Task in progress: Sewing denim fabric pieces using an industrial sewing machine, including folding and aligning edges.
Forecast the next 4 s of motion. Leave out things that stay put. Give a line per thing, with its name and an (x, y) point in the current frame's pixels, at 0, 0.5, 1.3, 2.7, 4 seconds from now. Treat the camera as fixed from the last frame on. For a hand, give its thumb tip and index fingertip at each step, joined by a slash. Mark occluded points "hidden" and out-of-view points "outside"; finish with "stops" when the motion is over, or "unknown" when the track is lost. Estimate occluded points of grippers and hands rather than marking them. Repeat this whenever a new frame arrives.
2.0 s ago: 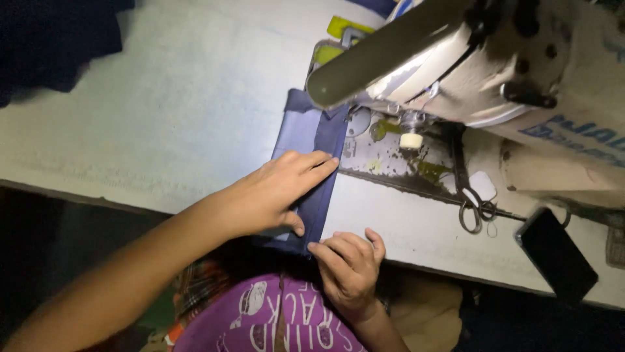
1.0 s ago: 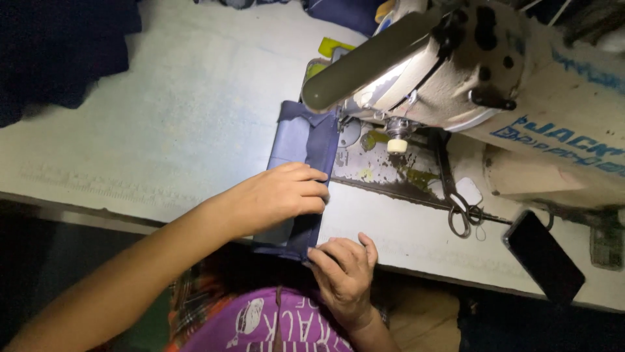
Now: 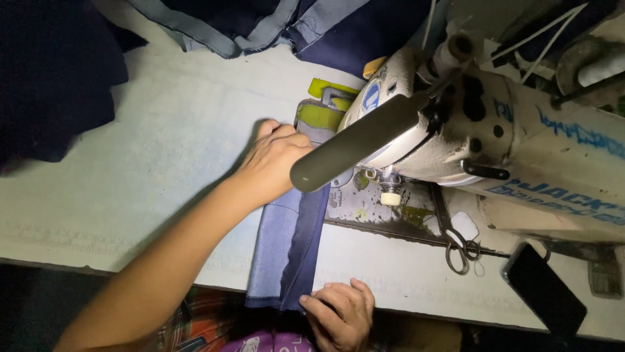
navy denim pocket piece: (291, 223) (289, 217) (294, 226) (265, 225) (279, 199)
left hand: (302, 166)/(306, 170) (289, 164)/(304, 166) (302, 262)/(317, 257) (304, 325)/(338, 246) (322, 202)/(317, 216)
right hand: (307, 307)/(304, 301) (306, 302)/(303, 297) (308, 304)/(307, 302) (324, 310)/(321, 303) (329, 283)/(325, 285)

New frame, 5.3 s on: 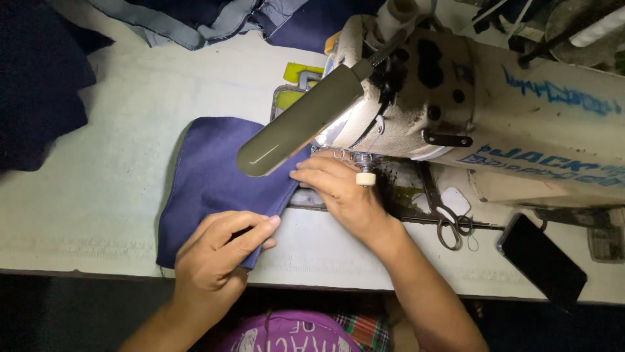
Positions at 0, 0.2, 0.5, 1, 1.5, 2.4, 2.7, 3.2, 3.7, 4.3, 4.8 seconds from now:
navy denim pocket piece: (227, 191) (229, 195) (230, 195) (227, 193) (226, 196) (246, 215) (242, 201) (242, 185) (235, 175) (228, 165) (229, 153)
left hand: (243, 243)/(275, 220) (266, 256)/(288, 238) (271, 257)/(293, 246) (272, 263)/(292, 257) (269, 255)/(279, 246) (291, 203)/(306, 189) (289, 190)/(308, 174) (281, 208)/(300, 199) (276, 235)/(290, 225) (243, 217)/(223, 221) (274, 243)/(223, 190)
right hand: (310, 178)/(293, 173) (303, 184)/(296, 182) (302, 196)/(296, 190) (305, 194)/(292, 196) (304, 187)/(290, 186) (305, 246)/(302, 240) (304, 230)/(301, 226) (330, 206)/(316, 192) (325, 174)/(303, 167) (296, 172)/(291, 171) (297, 176)/(294, 174)

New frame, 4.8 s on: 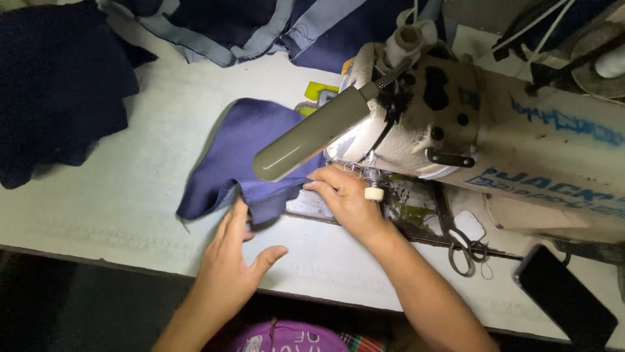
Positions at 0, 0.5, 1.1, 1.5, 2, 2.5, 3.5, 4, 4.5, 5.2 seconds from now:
navy denim pocket piece: (249, 159) (248, 158) (253, 164) (269, 190) (266, 189) (268, 160) (273, 141) (275, 131) (274, 125) (279, 105)
dark metal scissors: (450, 229) (450, 229) (450, 229) (450, 229) (450, 229) (450, 229) (450, 229) (450, 229) (450, 229) (439, 206)
left hand: (283, 247)/(241, 193) (283, 209)/(248, 195) (292, 218)/(294, 218) (285, 192)/(305, 191) (304, 199)/(326, 188) (311, 191)/(330, 181) (295, 179)/(323, 175) (306, 208)/(311, 201) (299, 198)/(311, 194) (296, 129)/(302, 117)
right hand: (310, 185)/(307, 183) (309, 193)/(300, 184) (328, 201)/(302, 195) (330, 228)/(316, 224) (317, 241)/(311, 233) (325, 224)/(315, 219) (343, 218)/(320, 213) (362, 206)/(338, 197) (347, 206)/(322, 204) (427, 207)/(441, 200)

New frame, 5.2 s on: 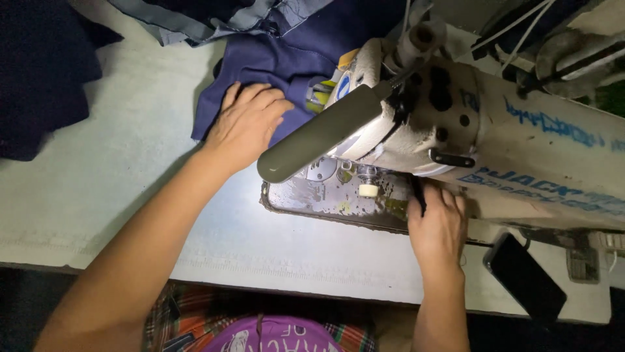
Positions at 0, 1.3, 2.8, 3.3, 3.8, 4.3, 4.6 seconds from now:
navy denim pocket piece: (266, 96) (213, 232) (214, 286) (252, 252) (241, 261) (236, 265) (229, 249)
dark metal scissors: (420, 198) (393, 219) (400, 226) stops
left hand: (284, 121)/(289, 108) (239, 187)/(244, 182) outside (269, 219)/(253, 218) (302, 217)/(292, 225) (306, 232)/(297, 234) (289, 202)/(289, 206)
right hand: (411, 199)/(423, 192) (366, 202)/(377, 192) (307, 313)/(298, 304) (313, 239)/(314, 230) (308, 237)/(314, 229) (305, 235)/(316, 232) (304, 252)/(309, 244)

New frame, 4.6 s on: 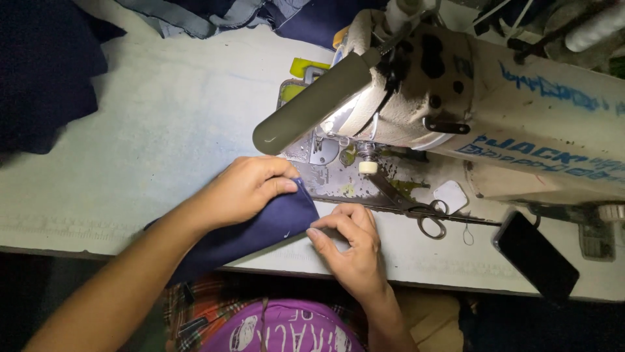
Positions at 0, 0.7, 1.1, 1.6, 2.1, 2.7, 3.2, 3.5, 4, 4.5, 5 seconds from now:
navy denim pocket piece: (239, 233) (277, 251) (287, 256) (282, 249) (282, 249) (251, 223) (227, 179) (228, 172) (240, 193) (264, 209) (249, 206)
white tailor's chalk: (449, 197) (449, 197) (449, 197) (462, 201) (366, 199) (407, 217) hidden hidden hidden hidden (353, 230)
left hand: (294, 184)/(296, 189) (308, 182)/(319, 182) (354, 220)/(350, 214) (346, 205)/(349, 202) (346, 204)/(348, 201) (281, 150)/(274, 131) (161, 201)/(158, 196) (207, 243)/(185, 238) (242, 257)/(224, 258) (286, 241)/(289, 216) (316, 231)/(323, 229)
right hand: (312, 232)/(316, 225) (334, 217)/(334, 211) (402, 217)/(394, 206) (458, 206)/(459, 187) (367, 199)/(364, 195) (407, 204)/(410, 200) (318, 247)/(281, 242) (236, 263)/(209, 266) (242, 287)/(263, 265) (350, 234)/(352, 221) (325, 216)/(320, 211)

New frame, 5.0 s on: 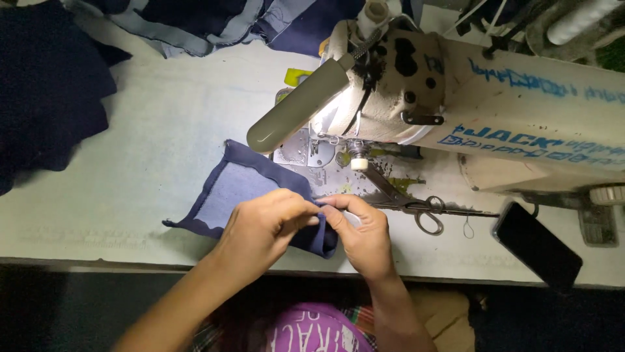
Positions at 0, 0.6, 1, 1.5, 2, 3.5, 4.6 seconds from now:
navy denim pocket piece: (252, 200) (248, 198) (265, 203) (257, 225) (259, 230) (206, 167) outside
white tailor's chalk: (352, 219) (350, 220) (352, 223) (350, 210) (360, 208) (368, 202) (362, 202)
left hand: (314, 216)/(320, 214) (308, 202)/(306, 197) (286, 181)/(289, 179) (303, 206)/(302, 170) (307, 199)/(311, 191) (96, 167)/(96, 123) outside
right hand: (323, 205)/(318, 200) (328, 208)/(331, 196) (323, 217)/(333, 211) (323, 201)/(335, 184) (352, 212)/(344, 189) (363, 200)/(370, 189) (357, 203)/(366, 190)

